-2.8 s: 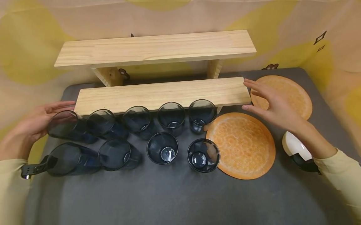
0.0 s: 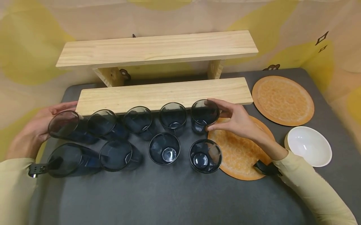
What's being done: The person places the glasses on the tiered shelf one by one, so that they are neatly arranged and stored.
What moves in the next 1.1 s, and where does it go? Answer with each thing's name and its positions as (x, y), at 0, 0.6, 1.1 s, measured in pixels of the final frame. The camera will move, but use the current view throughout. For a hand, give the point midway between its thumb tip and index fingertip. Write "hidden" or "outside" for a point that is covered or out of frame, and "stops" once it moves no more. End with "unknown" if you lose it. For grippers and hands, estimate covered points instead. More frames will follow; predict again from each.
dark translucent glass: (204, 116) (210, 108) (207, 92)
right hand: (206, 113) (213, 104) (211, 86)

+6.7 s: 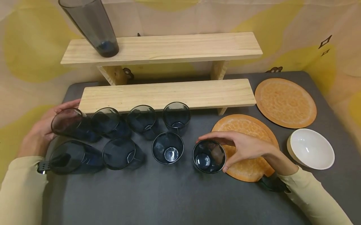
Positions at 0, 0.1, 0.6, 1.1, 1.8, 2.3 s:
dark translucent glass: (208, 157) (208, 157) (207, 158) (207, 158) (212, 154) (223, 133)
right hand: (209, 155) (208, 155) (207, 156) (208, 155) (213, 153) (225, 130)

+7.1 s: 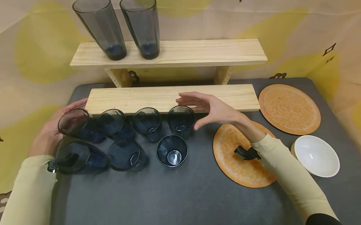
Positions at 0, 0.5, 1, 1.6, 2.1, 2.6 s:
dark translucent glass: (182, 121) (182, 121) (185, 123) (187, 123) (191, 114) (192, 88)
right hand: (184, 111) (182, 118) (186, 121) (189, 121) (194, 109) (197, 81)

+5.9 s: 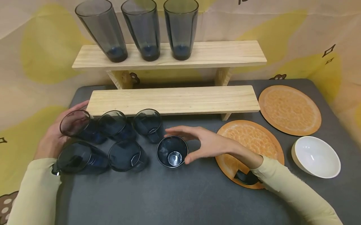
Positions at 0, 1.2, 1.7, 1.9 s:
dark translucent glass: (173, 153) (175, 153) (182, 144) (190, 129)
right hand: (171, 146) (175, 153) (183, 143) (192, 127)

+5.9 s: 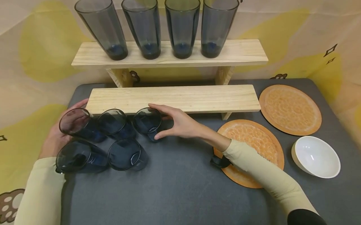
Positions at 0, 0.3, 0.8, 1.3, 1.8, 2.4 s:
dark translucent glass: (149, 124) (149, 124) (154, 127) (166, 127) (185, 111) hidden
right hand: (150, 120) (148, 122) (154, 125) (166, 125) (186, 107) unknown

